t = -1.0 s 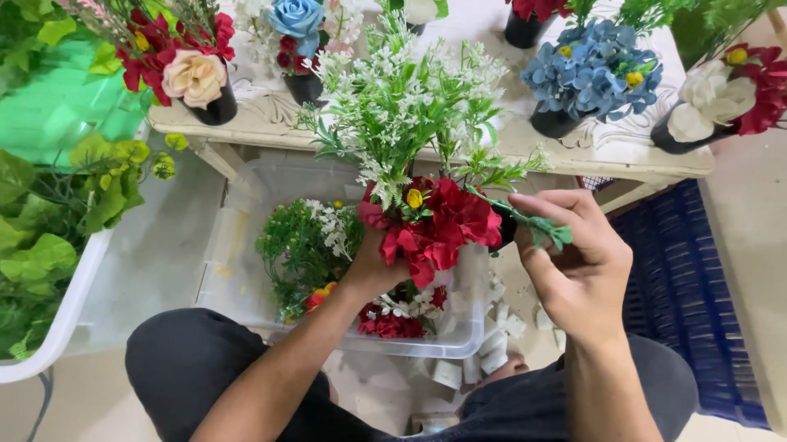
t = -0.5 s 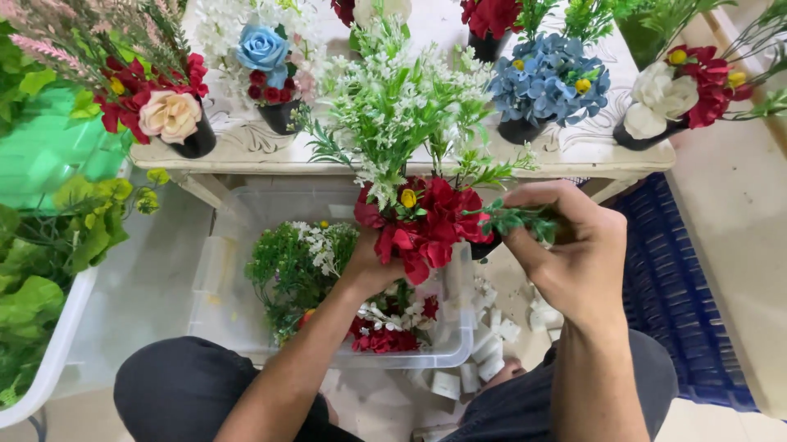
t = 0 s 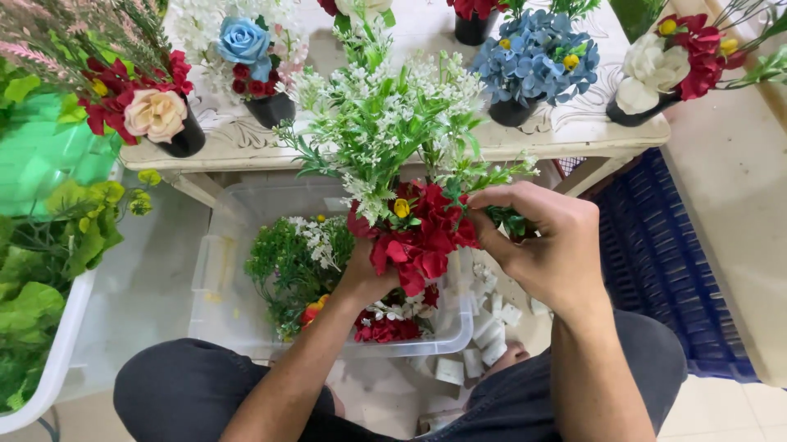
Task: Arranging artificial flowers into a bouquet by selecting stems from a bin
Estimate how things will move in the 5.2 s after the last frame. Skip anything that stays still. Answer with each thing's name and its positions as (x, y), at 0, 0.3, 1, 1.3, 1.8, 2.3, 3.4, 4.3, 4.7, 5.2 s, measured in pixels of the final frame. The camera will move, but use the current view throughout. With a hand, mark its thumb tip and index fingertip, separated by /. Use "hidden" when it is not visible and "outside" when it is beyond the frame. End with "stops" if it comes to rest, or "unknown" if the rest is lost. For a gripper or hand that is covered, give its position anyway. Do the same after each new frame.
bouquet of red flowers and white-green sprigs: (400, 172) (399, 174) (390, 163) (392, 165) (392, 170) (392, 169) (387, 159) (400, 166) (399, 164) (408, 166)
small green stem with yellow bud: (499, 217) (497, 219) (486, 213) (482, 211) (474, 207) (456, 216) (448, 193) (450, 228) stops
left hand: (415, 271)/(413, 235) (415, 271)/(415, 247) (421, 263)/(414, 234) (419, 264)/(412, 235) (389, 290)/(385, 266) (391, 285)/(387, 261) (410, 265)/(403, 238) (384, 296)/(380, 269) (383, 301)/(380, 272) (385, 304)/(383, 274)
right hand: (479, 224)/(473, 202) (475, 225)/(471, 202) (471, 254)/(453, 219) (481, 247)/(465, 211) (478, 243)/(459, 207) (471, 229)/(462, 208) (462, 226)/(465, 182) (462, 237)/(450, 223) (467, 231)/(452, 217) (469, 233)/(453, 221)

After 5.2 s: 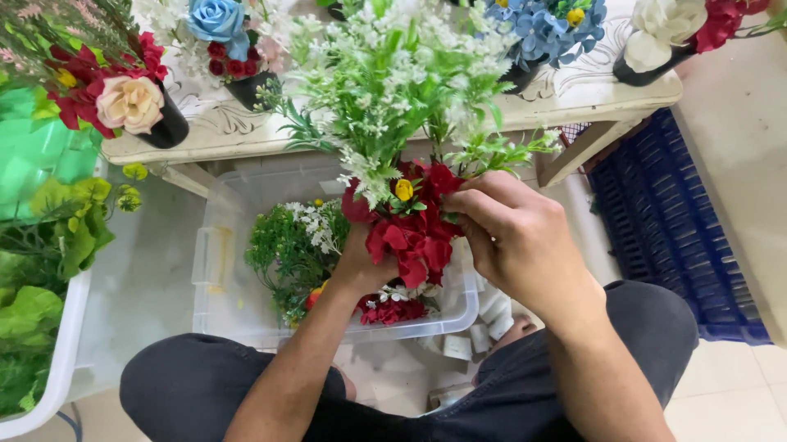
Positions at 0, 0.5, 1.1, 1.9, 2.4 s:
bouquet of red flowers and white-green sprigs: (403, 147) (399, 144) (396, 144) (407, 129) (432, 128)
small green stem with yellow bud: (450, 215) (443, 201) (471, 196) (476, 219) (483, 230)
left hand: (387, 289)/(383, 259) (388, 292)/(383, 260) (382, 292)/(378, 259) (408, 259)/(400, 215) (413, 255)/(403, 206)
right hand: (466, 217)/(449, 206) (456, 215)/(442, 190) (493, 200)/(490, 178) (444, 261)/(435, 226) (439, 248)/(437, 216)

